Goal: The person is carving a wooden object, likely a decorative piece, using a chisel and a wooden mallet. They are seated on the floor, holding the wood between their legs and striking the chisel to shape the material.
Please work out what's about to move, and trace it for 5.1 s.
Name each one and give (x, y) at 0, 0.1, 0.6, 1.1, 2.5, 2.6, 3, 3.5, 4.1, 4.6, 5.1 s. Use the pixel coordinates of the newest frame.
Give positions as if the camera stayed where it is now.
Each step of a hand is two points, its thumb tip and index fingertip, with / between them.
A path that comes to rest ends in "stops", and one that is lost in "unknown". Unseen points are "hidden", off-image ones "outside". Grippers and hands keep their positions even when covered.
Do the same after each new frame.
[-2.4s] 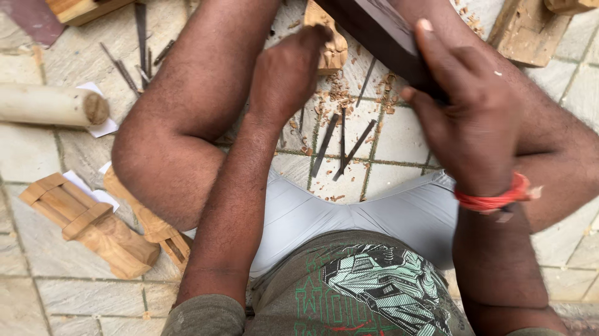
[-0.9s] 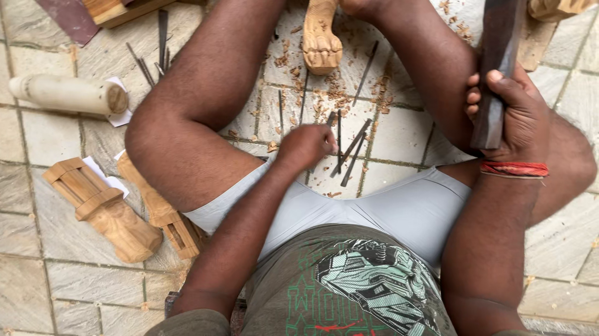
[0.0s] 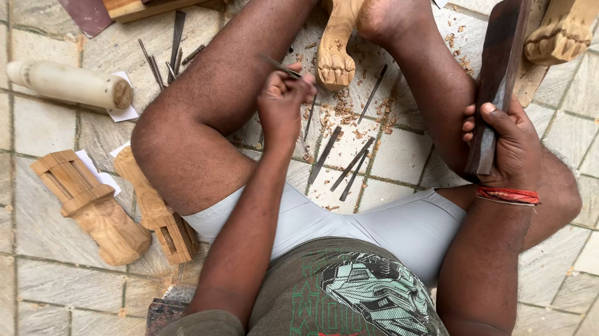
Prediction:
dark wooden mallet: (496, 84) (495, 84) (397, 37) (315, 51) (315, 53) (309, 54) (329, 39) (297, 20) (342, 21) (383, 20) (399, 34)
thin dark metal chisel: (285, 70) (285, 75) (291, 79) hidden hidden hidden hidden (300, 63) (304, 50) (314, 43) (328, 36)
left hand: (311, 78)/(299, 67) (302, 67)/(294, 67) (303, 71)/(297, 74) (313, 84)/(311, 85) (319, 86)/(305, 83) (319, 84)/(309, 83) (311, 73)/(311, 74) (312, 63)/(310, 69) (316, 51)/(310, 55) (324, 48)/(317, 48) (336, 48)/(321, 41)
right hand: (486, 106)/(488, 86) (478, 106)/(486, 84) (383, 93)/(404, 33) (326, 35)/(315, 26) (320, 47)/(309, 35) (323, 46)/(309, 37) (338, 36)/(327, 19) (344, 27)/(329, 7) (376, 35)/(361, 13) (391, 44)/(400, 24) (426, 68)/(432, 22)

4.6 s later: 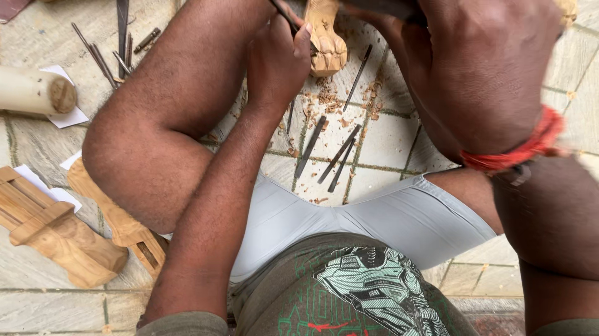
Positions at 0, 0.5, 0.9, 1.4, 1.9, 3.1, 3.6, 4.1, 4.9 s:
dark wooden mallet: (393, 7) (407, 20) (473, 80) (467, 89) (448, 79) (467, 68) (523, 91) (521, 95) (520, 84)
thin dark metal chisel: (293, 22) (312, 12) (330, 16) (366, 29) (379, 35) (296, 20) (259, 107) (262, 120) (262, 120)
narrow flat metal chisel: (342, 165) (342, 165) (342, 165) (342, 165) (342, 165) (342, 165) (342, 165) (342, 165) (358, 169)
left hand: (306, 28)/(298, 29) (320, 28)/(301, 19) (327, 12)/(325, 11) (359, 27)/(351, 23) (364, 30)/(352, 27) (288, 48)/(284, 22) (257, 135)/(255, 134) (285, 135)/(270, 135) (354, 182)/(347, 181)
right hand: (402, 38)/(417, 13) (438, 60)/(452, 6) (441, 115)/(458, 87) (437, 132)/(449, 112) (414, 117)/(448, 87) (437, 108)/(455, 88) (517, 100)/(514, 103) (516, 100)/(512, 97) (510, 97)/(504, 93)

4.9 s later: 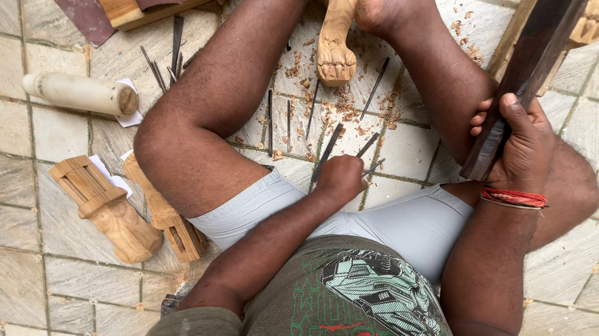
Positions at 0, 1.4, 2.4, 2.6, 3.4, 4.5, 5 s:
dark wooden mallet: (519, 84) (352, 31) (353, 39) (350, 38) (333, 31) (341, 32) (352, 34)
narrow flat metal chisel: (367, 172) (321, 36) (311, 39) (312, 40) (311, 40) (311, 43) (316, 44)
left hand: (361, 183)/(354, 182) (322, 45)/(312, 33) (312, 47)/(297, 26) (313, 45)/(300, 29) (315, 46)/(298, 28) (310, 44)/(297, 28) (316, 47)/(308, 33)
right hand: (508, 97)/(505, 94) (378, 64)/(367, 14) (364, 74)/(362, 25) (361, 70)/(354, 27) (352, 56)/(338, 28) (359, 61)/(347, 25) (374, 64)/(370, 32)

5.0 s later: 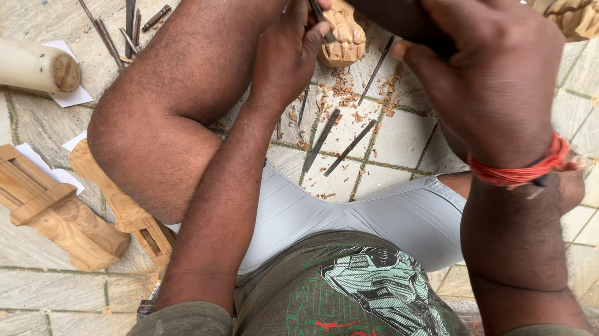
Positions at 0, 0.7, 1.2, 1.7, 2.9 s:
dark wooden mallet: (402, 19) (458, 32) (458, 38) (451, 45) (451, 43)
narrow flat metal chisel: (320, 16) (332, 15) hidden hidden hidden
left hand: (328, 23)/(319, 4) (335, 22)/outside (332, 24)/(336, 4) (329, 23)/(335, 12) (331, 26)/(331, 12)
right hand: (423, 59)/(431, 19) (444, 71)/(468, 40) (446, 73)/(469, 26) (440, 75)/(471, 31) (431, 74)/(466, 22)

